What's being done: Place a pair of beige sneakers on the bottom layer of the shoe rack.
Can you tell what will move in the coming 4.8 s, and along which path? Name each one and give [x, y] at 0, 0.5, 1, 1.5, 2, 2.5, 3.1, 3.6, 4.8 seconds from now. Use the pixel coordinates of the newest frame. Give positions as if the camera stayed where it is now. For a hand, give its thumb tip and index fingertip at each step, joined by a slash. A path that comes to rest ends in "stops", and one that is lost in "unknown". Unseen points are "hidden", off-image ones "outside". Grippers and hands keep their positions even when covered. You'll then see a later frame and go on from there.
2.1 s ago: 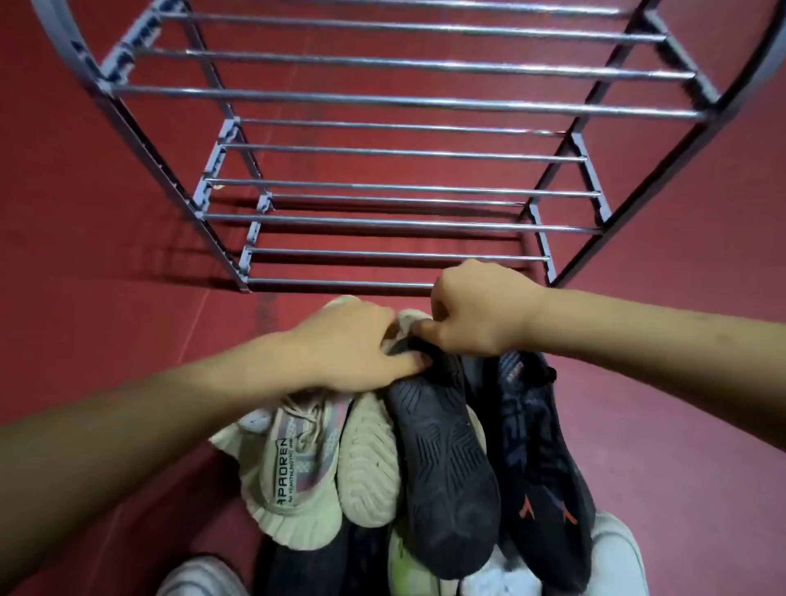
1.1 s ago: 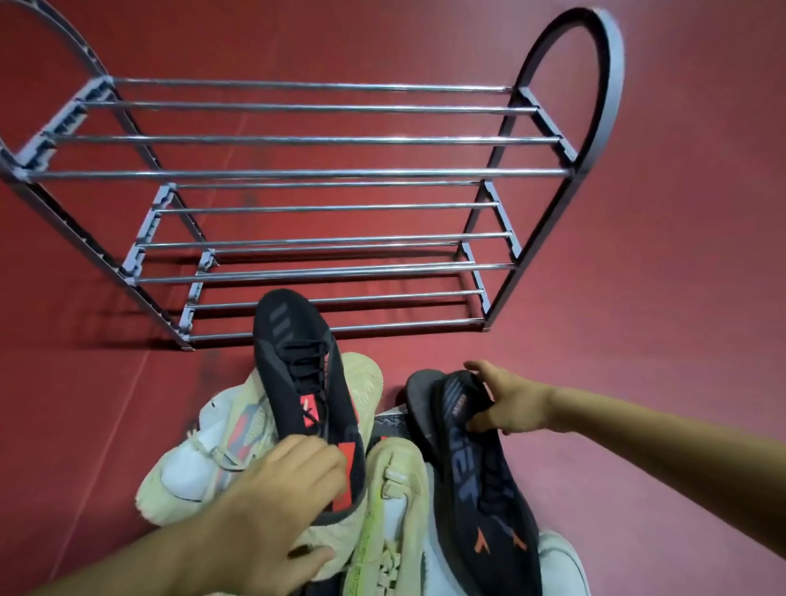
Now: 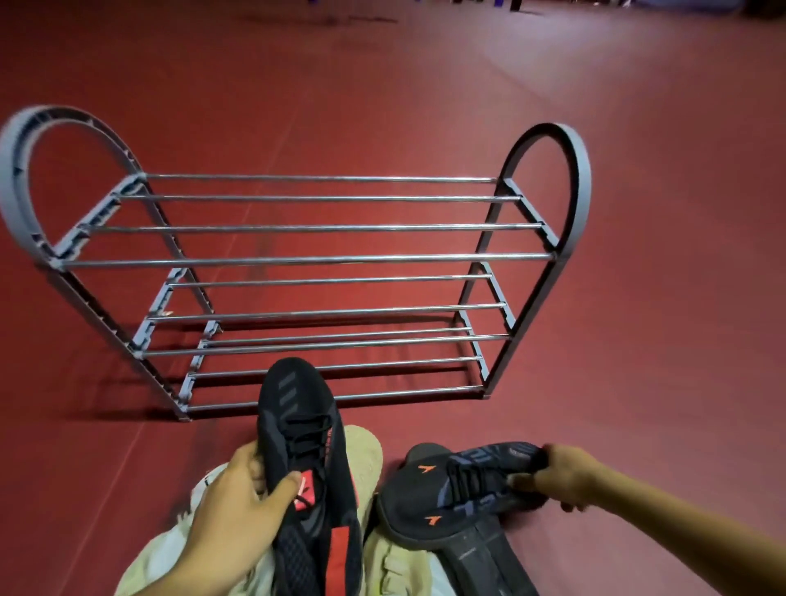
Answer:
black sneaker with red heel strap: [309, 479] [338, 423] [396, 425] [395, 441] [391, 451] [400, 449] [404, 518] outside outside
beige sneaker with pink and gray pattern: [252, 578] [252, 578] [239, 555] [239, 581] outside stops
white sneaker with green heel mark: [178, 541] [178, 541] [178, 541] [178, 541] [226, 530] [220, 536] [226, 458] [369, 505] [374, 462]
white sneaker with black lettering: hidden hidden hidden hidden hidden hidden [182, 535] [182, 535] [235, 539]
left hand: [301, 475]/[279, 446] [315, 407]/[318, 413] [254, 480]/[213, 527] [252, 516]/[235, 528] [212, 525]/[203, 491] [205, 534]/[187, 517] [116, 462]/[174, 428] [232, 430]/[227, 442] outside/[262, 576]
right hand: [509, 479]/[533, 481] [370, 401]/[355, 428] [410, 448]/[400, 452] [414, 466]/[403, 468] [415, 473]/[399, 486] [413, 467]/[426, 457] [427, 529]/[481, 553] [374, 510]/[390, 498] [378, 473]/[376, 471]

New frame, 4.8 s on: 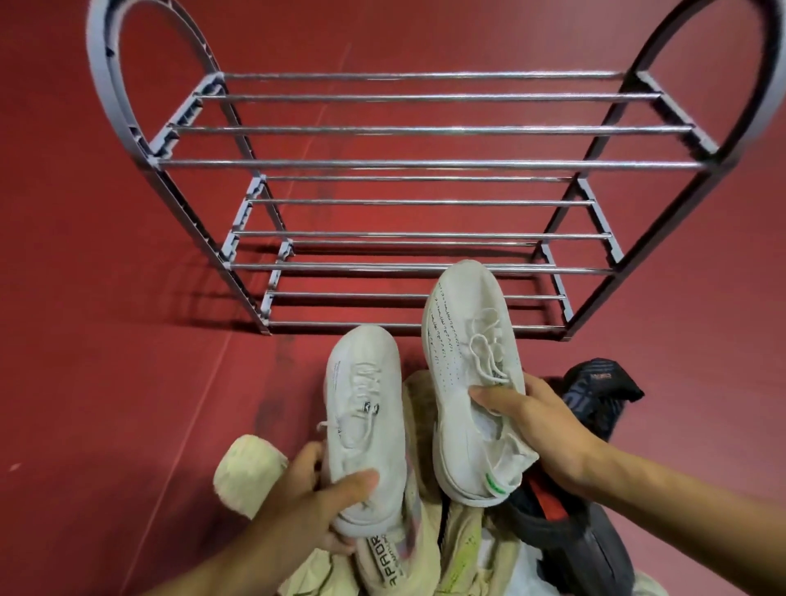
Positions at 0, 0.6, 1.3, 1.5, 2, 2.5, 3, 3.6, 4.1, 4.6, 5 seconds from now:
beige sneaker with pink and gray pattern: [399, 551] [399, 551] [399, 551] [399, 551] [380, 486] [349, 390] [451, 420] [509, 383] [512, 348] [489, 394] [490, 386]
beige sneaker with lime stripe: [420, 424] [420, 424] [420, 424] [420, 424] [420, 424] [420, 424] [420, 424] [420, 424] [386, 365] [399, 530] [399, 530]
white sneaker with green heel mark: [475, 381] [485, 384] [504, 370] [500, 364] [555, 345] [565, 418] [602, 470] stops
white sneaker with black lettering: [365, 428] [354, 415] [260, 429] [262, 427] [268, 447] stops
left hand: [383, 487]/[359, 469] [367, 521]/[348, 443] [253, 434]/[253, 484] [246, 430]/[223, 424] [348, 581]/[438, 502] [351, 309]/[348, 312] [418, 398]/[417, 364] [427, 589]/[428, 442] [342, 331]/[352, 346] [341, 393]/[353, 422] outside/[335, 483]
right hand: [472, 394]/[467, 393] [483, 396]/[473, 391] [503, 385]/[490, 376] [503, 377]/[492, 377] [551, 361]/[547, 364] [548, 407]/[571, 430] [446, 395]/[442, 397] [507, 373]/[488, 359] [519, 342]/[489, 332] [490, 391]/[470, 366] [490, 385]/[470, 367]

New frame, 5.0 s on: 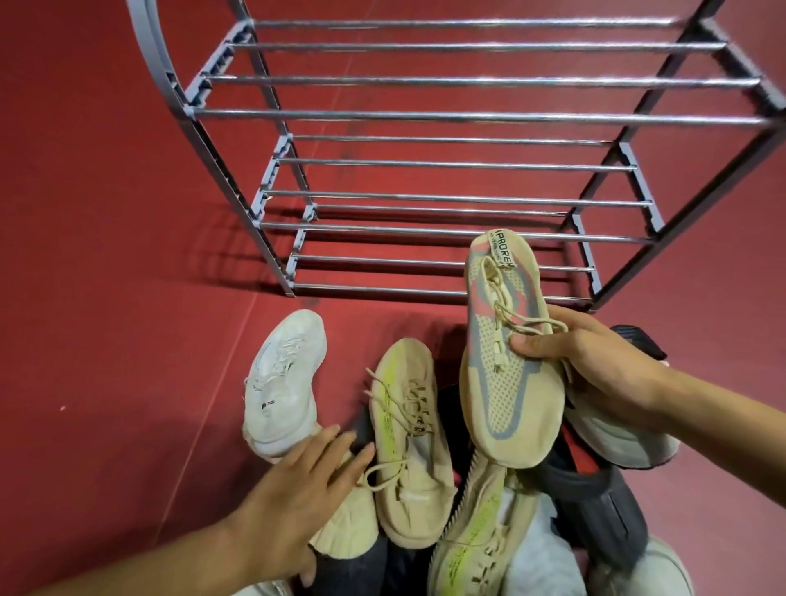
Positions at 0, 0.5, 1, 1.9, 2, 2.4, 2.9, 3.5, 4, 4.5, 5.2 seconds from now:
beige sneaker with pink and gray pattern: [512, 348] [507, 348] [466, 363] [428, 375] [430, 346] [387, 432] [365, 407] [333, 245] [339, 244] [318, 239] [316, 238]
beige sneaker with pink and gray pattern: [341, 516] [357, 408] [379, 393] [364, 399] [364, 402] [419, 348] [422, 406] [423, 254] [420, 248] [378, 243] [361, 248]
left hand: [304, 575]/[353, 437] [303, 324]/[339, 342] [409, 402]/[393, 393] [350, 392]/[366, 391] [354, 386]/[365, 392] [345, 377]/[380, 402] [405, 473]/[385, 431] [339, 240]/[322, 244] [372, 291]/[342, 275] [325, 297]/[314, 273] [318, 296]/[311, 259]
right hand: [512, 347]/[492, 329] [510, 345]/[492, 327] [468, 356]/[462, 349] [437, 353]/[449, 335] [422, 319]/[445, 333] [387, 394]/[426, 417] [413, 428]/[421, 438] [441, 265]/[442, 270] [408, 302]/[423, 283] [387, 289]/[393, 281] [369, 310]/[376, 280]

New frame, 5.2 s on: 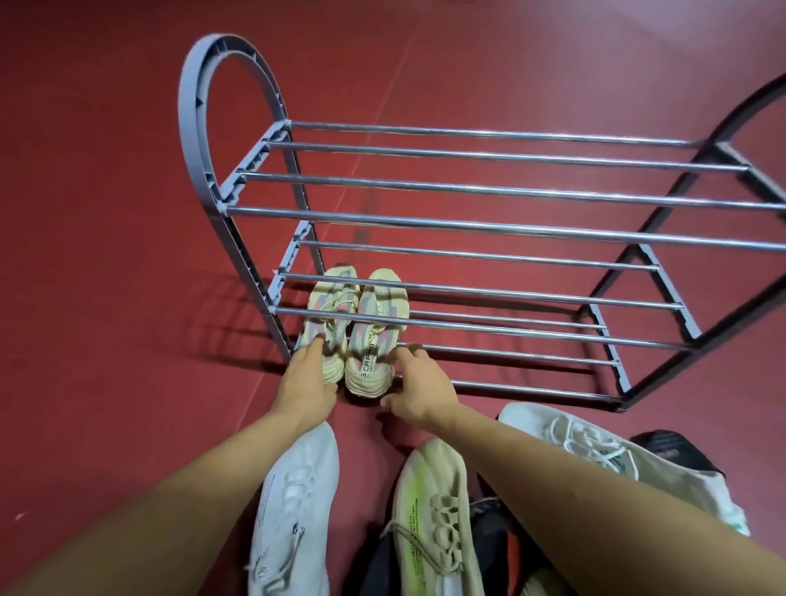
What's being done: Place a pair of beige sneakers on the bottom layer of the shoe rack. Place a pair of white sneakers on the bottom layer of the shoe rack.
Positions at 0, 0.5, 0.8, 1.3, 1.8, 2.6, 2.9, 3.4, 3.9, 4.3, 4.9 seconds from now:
beige sneaker with lime stripe: [435, 528] [435, 528] [435, 528] [435, 528] [437, 573] [417, 499] [433, 524] [428, 497] [438, 338] [438, 327] [436, 323]
beige sneaker with lime stripe: outside outside outside outside outside [660, 595] [764, 551] [519, 401] [498, 340] [498, 337] [500, 320]
left hand: [328, 385]/[323, 343] [338, 414]/[332, 391] [323, 511]/[254, 487] [344, 495]/[328, 463] outside/[485, 562] [417, 492]/[375, 522] [423, 550]/[417, 492] [390, 501]/[413, 503] [415, 343]/[412, 354] [475, 388]/[450, 354] [433, 374]/[432, 363]
right hand: [384, 403]/[392, 368] [385, 395]/[389, 391] [434, 482]/[448, 483] [576, 584]/[581, 573] outside/[538, 560] [652, 540]/[704, 534] [726, 486]/outside [534, 394]/[551, 408] [521, 340]/[517, 347] [479, 401]/[492, 368] [492, 380]/[501, 356]

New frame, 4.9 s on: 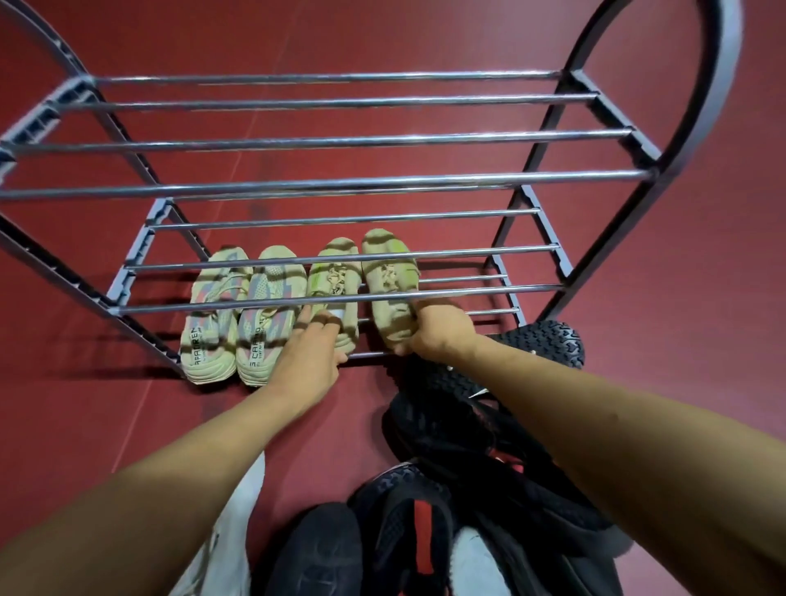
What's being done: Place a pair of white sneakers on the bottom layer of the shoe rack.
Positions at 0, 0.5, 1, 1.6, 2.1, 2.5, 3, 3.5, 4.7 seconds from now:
beige sneaker with lime stripe: [392, 286] [385, 297] stops
white sneaker with green heel mark: [522, 350] [522, 350] [504, 383] [417, 518] [392, 541] [391, 558] [323, 568] [322, 577] [338, 551]
white sneaker with black lettering: [230, 541] [230, 541] [230, 541] [230, 541] [230, 541] [194, 552] [403, 559] [402, 542] [225, 546]
left hand: [335, 354]/[333, 342] [331, 359]/[327, 341] [313, 439]/[316, 417] [353, 478]/[378, 516] [219, 511]/[155, 463] [166, 531]/[145, 587] [377, 542]/[331, 592] outside/[306, 574] [211, 590]/[215, 562]
right hand: [395, 350]/[404, 323] [369, 365]/[391, 319] [502, 428]/[496, 399] [441, 505]/[451, 435] [419, 582]/outside [421, 583]/[451, 586] outside [426, 566]/[462, 569] [379, 554]/[389, 570]

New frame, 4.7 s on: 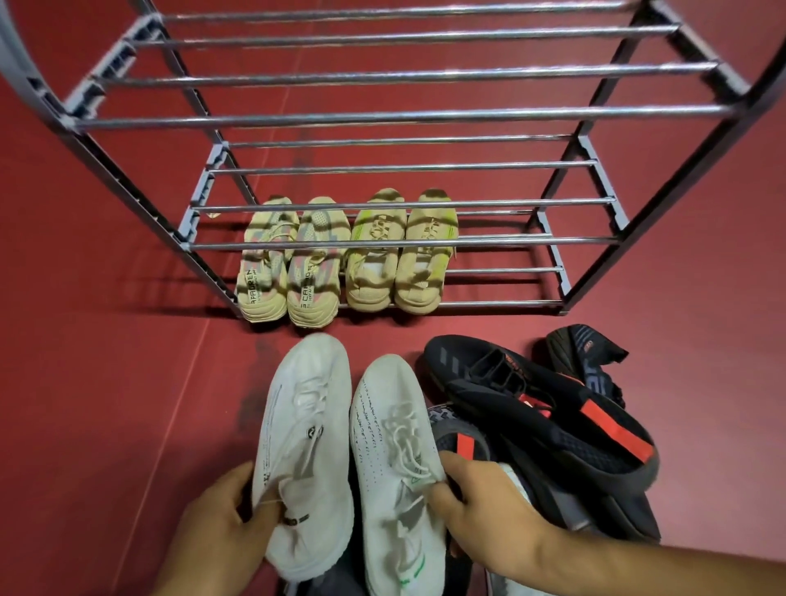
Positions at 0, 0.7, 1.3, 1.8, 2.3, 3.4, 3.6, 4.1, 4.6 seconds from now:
white sneaker with green heel mark: [397, 473] [449, 446] [420, 425] [424, 419] [306, 445] [326, 457] [354, 431] [365, 448] [365, 448]
white sneaker with black lettering: [306, 455] [300, 441] [306, 441] [306, 441] [306, 441] [306, 441] [306, 441] [287, 441] [263, 403]
white sneaker with black lettering: [516, 528] [516, 528] [516, 528] [536, 492] [571, 432] [428, 420] [436, 437] [447, 454] [445, 417]
left hand: [287, 495]/[293, 471] [287, 466]/[276, 441] [325, 431]/[327, 405] [456, 507]/[421, 423] [346, 514]/[338, 497] [304, 454]/[292, 457] [328, 437]/[309, 443] [297, 428]/[265, 410] [263, 427]/[251, 439]
right hand: [433, 480]/[440, 495] [479, 454]/[455, 453] [466, 447]/[477, 458] unknown

